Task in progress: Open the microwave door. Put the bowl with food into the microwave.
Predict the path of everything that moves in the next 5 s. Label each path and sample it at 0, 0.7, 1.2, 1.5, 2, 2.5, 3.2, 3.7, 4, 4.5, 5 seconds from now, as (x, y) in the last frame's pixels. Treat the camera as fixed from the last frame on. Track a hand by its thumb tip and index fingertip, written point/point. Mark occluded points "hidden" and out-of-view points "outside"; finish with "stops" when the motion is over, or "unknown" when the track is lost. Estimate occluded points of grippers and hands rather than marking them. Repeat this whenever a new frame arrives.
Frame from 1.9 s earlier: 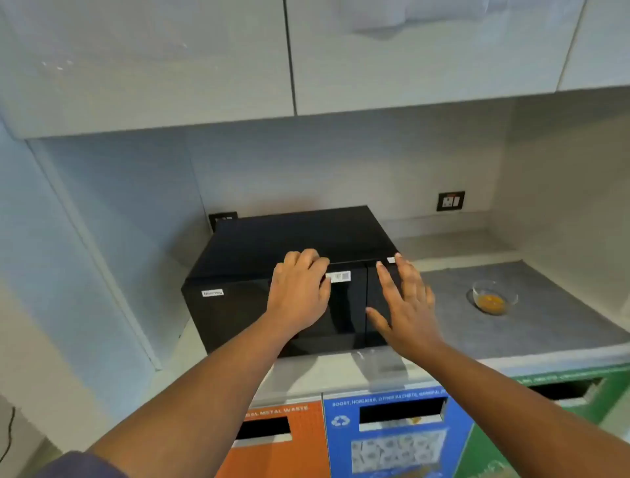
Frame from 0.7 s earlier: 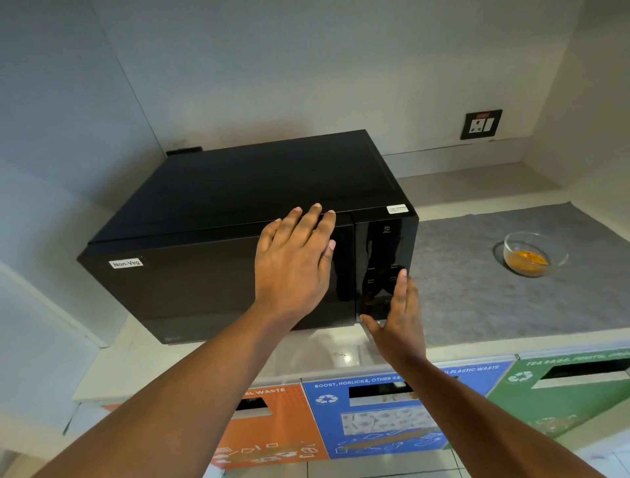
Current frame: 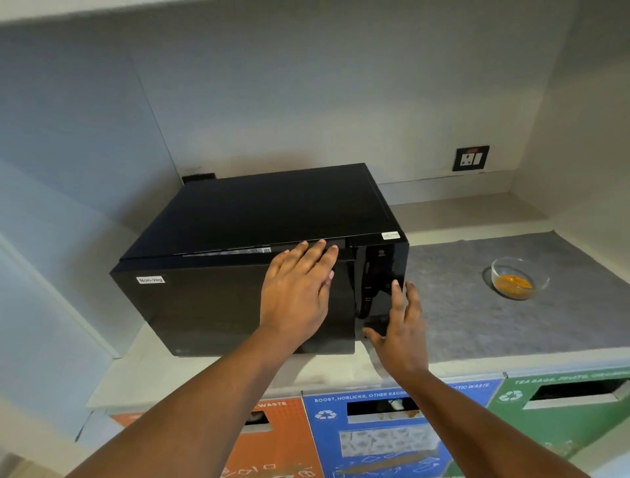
black microwave door: (241, 306) (236, 347) (222, 407) (168, 438) (124, 431) (103, 443) (81, 380) stops
left hand: (324, 272)/(327, 247) (306, 300)/(303, 330) (200, 331)/(180, 287) (147, 352)/(108, 294) (111, 373)/(88, 303) (89, 376)/(85, 302) (156, 334)/(147, 283) (395, 282)/(390, 230) (486, 260)/(476, 228) (494, 263)/(486, 264) (500, 264)/(516, 271)
right hand: (363, 331)/(398, 277) (355, 285)/(348, 231) (334, 287)/(328, 230) (323, 289)/(326, 228) (322, 295)/(327, 232) (318, 297)/(325, 233) (311, 289)/(327, 238) (449, 276)/(471, 235) (550, 271)/(564, 248) (571, 280)/(567, 281) (549, 274)/(532, 275)

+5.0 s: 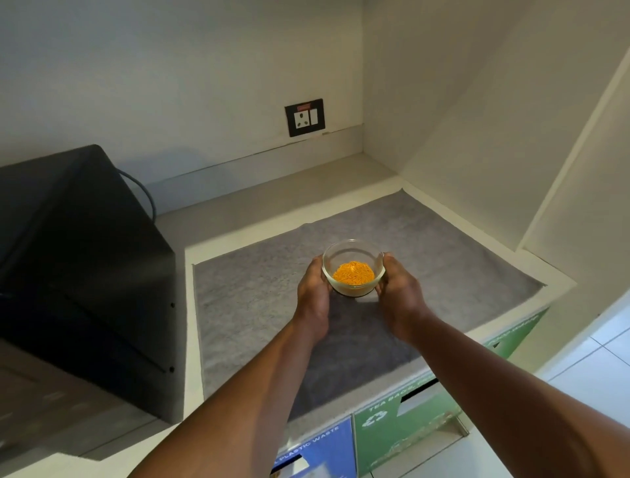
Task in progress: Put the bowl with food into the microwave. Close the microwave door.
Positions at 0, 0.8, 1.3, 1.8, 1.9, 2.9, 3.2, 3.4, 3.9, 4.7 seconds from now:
glass bowl with orange food: (353, 269) (256, 395) outside outside outside outside outside stops
left hand: (325, 259)/(346, 262) (205, 378)/(246, 373) outside outside outside outside outside outside unknown
right hand: (382, 258)/(371, 260) (304, 385)/(271, 379) outside outside outside outside outside outside outside outside

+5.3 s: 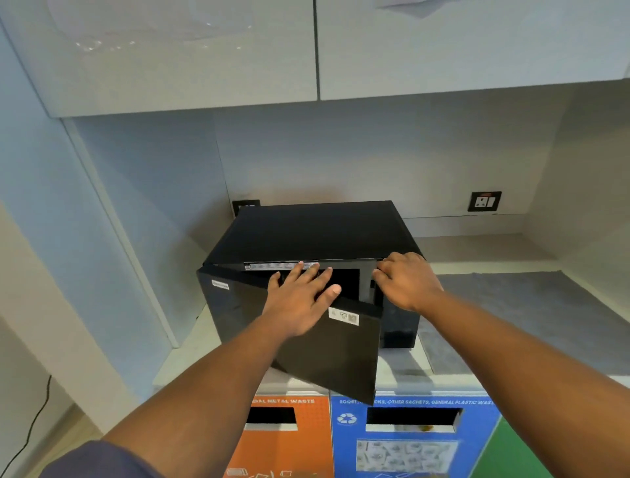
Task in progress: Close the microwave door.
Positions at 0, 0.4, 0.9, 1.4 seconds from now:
black microwave door: (287, 330) (290, 312) (291, 304) (296, 306)
left hand: (335, 283)/(329, 265) (345, 279)/(342, 254) (344, 269)/(341, 246) (341, 273)/(334, 242)
right hand: (374, 269)/(379, 272) (367, 273)/(372, 250) stops

